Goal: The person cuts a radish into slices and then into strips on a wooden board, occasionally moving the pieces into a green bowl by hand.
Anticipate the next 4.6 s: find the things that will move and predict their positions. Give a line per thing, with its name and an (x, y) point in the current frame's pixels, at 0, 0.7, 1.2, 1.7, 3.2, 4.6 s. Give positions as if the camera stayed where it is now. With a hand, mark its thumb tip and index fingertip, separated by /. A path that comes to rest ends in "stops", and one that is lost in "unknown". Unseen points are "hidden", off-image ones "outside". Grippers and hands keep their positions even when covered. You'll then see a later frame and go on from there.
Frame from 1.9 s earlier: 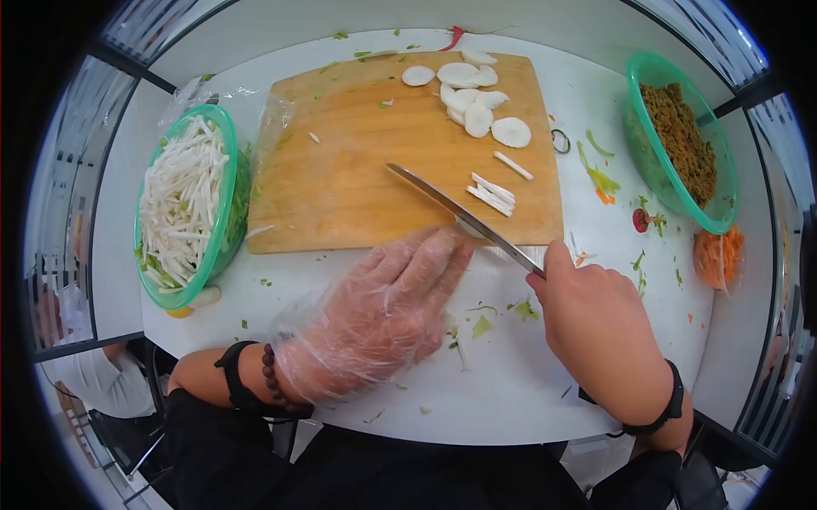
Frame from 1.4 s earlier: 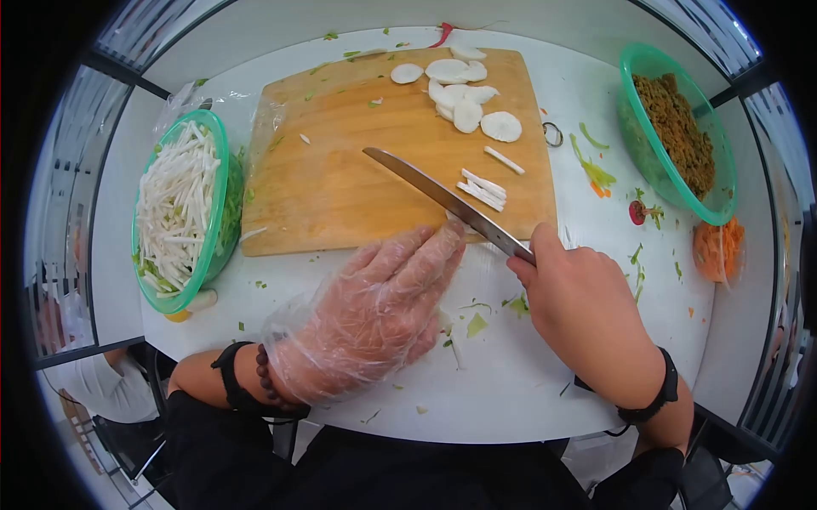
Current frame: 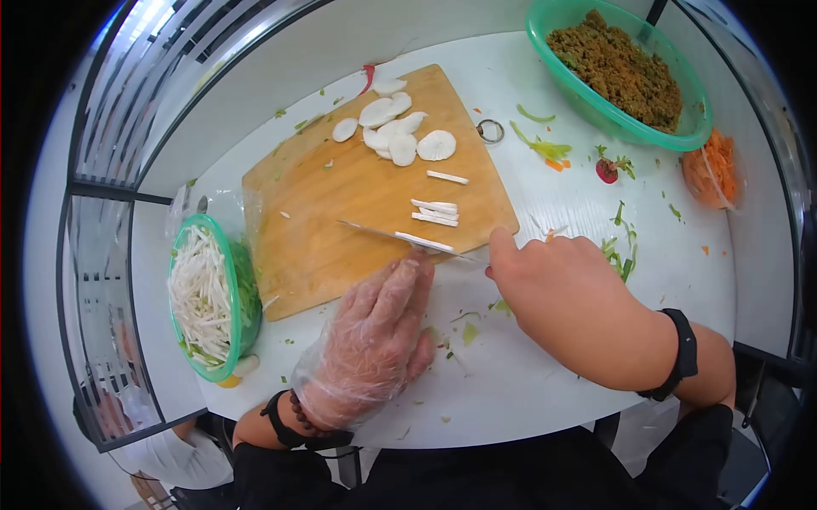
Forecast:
kitchen knife with green handle: (453, 254) (457, 249) (459, 251) (456, 253) (529, 183) (630, 81)
small white radish piece: (420, 249) (421, 244) (424, 246) (423, 249) (445, 182) hidden
bunch of white radish strips: (435, 213) (435, 213) (435, 213) (435, 213) (435, 213) (422, 196)
left hand: (412, 338)/(425, 271) (417, 338)/(423, 271) (417, 338)/(425, 269) (413, 339)/(423, 269) (422, 194)/(419, 172) (412, 208)/(422, 193)
right hand: (500, 283)/(520, 269) (535, 284)/(537, 271) (541, 288)/(540, 277) (500, 283)/(525, 272) (577, 161)/(578, 155) (676, 104)/(703, 92)

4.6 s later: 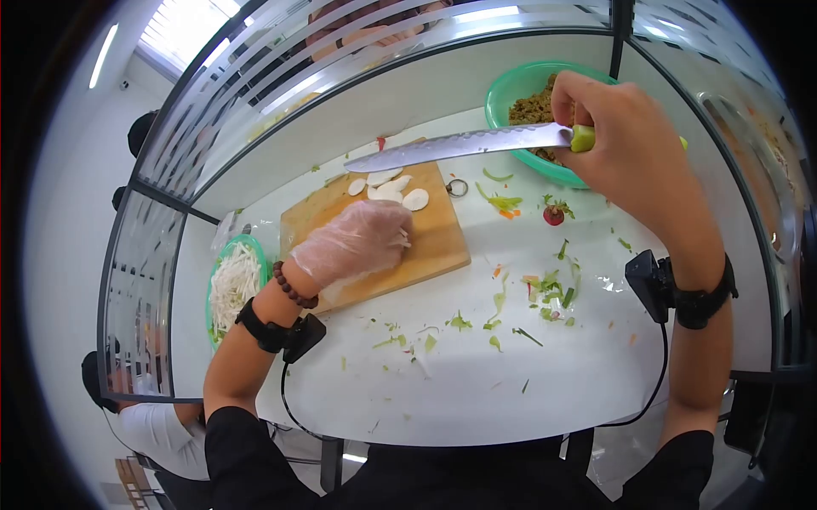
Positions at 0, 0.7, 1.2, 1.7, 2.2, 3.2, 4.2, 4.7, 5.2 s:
kitchen knife with green handle: (511, 138) (498, 133) (496, 144) (497, 137) (503, 148) (498, 146) (500, 153) stops
white radish slice: (386, 193) (386, 193) (386, 193) (386, 193) (386, 193) (386, 193) (377, 235) (372, 243) (372, 243)
left hand: (393, 245)/(400, 234) (243, 233)/(239, 213) (345, 246)/(349, 239) (245, 246)/(236, 229) (251, 265)/(240, 253) (337, 176)/(329, 171) (372, 244)/(379, 218) (354, 248)/(340, 239) (218, 252)/(213, 249)
right hand: (558, 143)/(577, 123) (557, 139)/(579, 119) (560, 145)/(577, 124) (570, 141)/(578, 122) (561, 147)/(571, 129) (570, 149)/(582, 128) stops

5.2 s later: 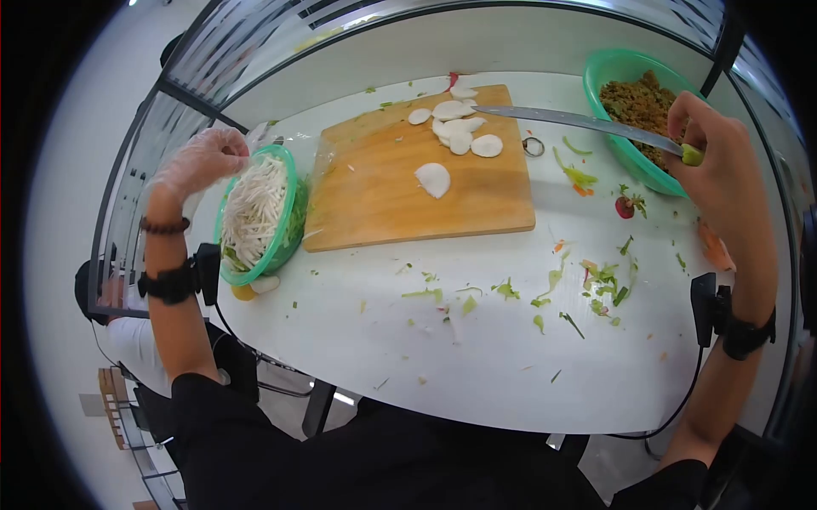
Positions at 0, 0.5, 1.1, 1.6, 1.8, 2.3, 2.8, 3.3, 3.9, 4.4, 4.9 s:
kitchen knife with green handle: (605, 126) (608, 129) (605, 133) (601, 140) (603, 140) (509, 189) (491, 225) (486, 226) (501, 234) (502, 220) (498, 233)
white radish slice: (433, 180) (433, 180) (435, 179) (449, 186) (446, 186) (459, 203) (456, 202) (454, 202) (465, 211) stops
left hand: (244, 159)/(238, 156) (393, 131)/(382, 140) (428, 186)/(443, 165) (426, 191)/(408, 185) (442, 199)/(436, 163) (439, 259)/(457, 214) (439, 257)/(453, 223) (435, 262)/(453, 224) stops
right hand: (675, 156)/(686, 137) (676, 163)/(686, 141) (673, 162)/(682, 141) (667, 166)/(674, 147) (649, 165)/(658, 151) (561, 221)/(569, 210) (554, 260)/(550, 244) (548, 254)/(546, 238) (563, 269)/(563, 257) (564, 252)/(562, 243) (555, 270)/(556, 264)

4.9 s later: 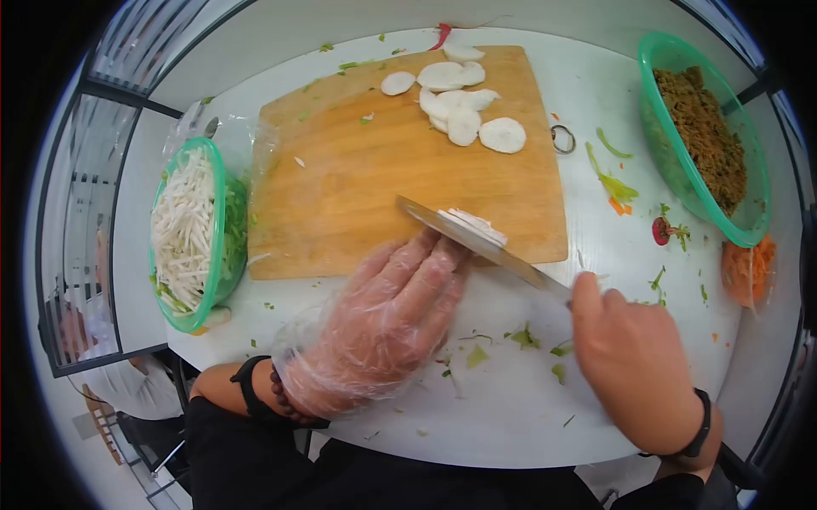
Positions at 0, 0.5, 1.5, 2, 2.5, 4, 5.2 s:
kitchen knife with green handle: (513, 263) (523, 272) (530, 284) (544, 249) (537, 271) (553, 292) (550, 287)
right hand: (585, 318)/(590, 317) (600, 327)/(606, 323) (599, 333)/(604, 332) (612, 317)/(617, 303) (601, 324)/(619, 325) (607, 346)/(609, 312) (602, 342)/(553, 276)

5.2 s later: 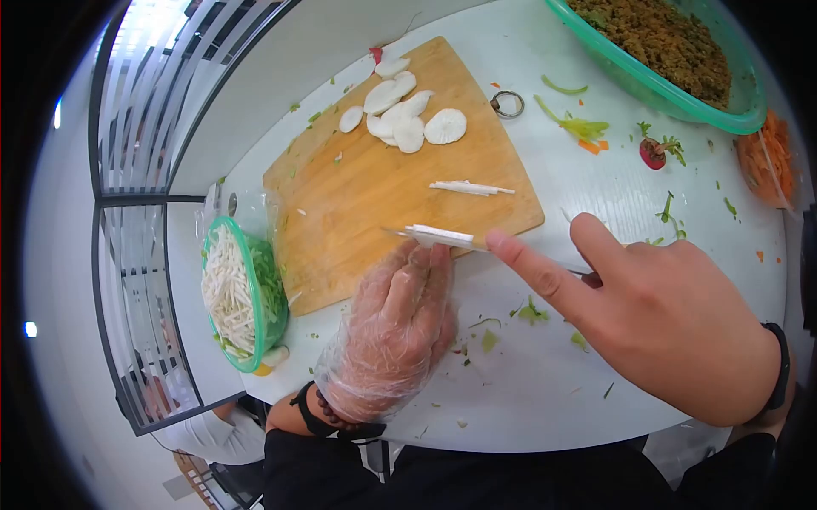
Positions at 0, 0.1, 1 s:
right hand: (602, 298)/(511, 244) (604, 296)/(515, 239) (599, 317)/(505, 252)

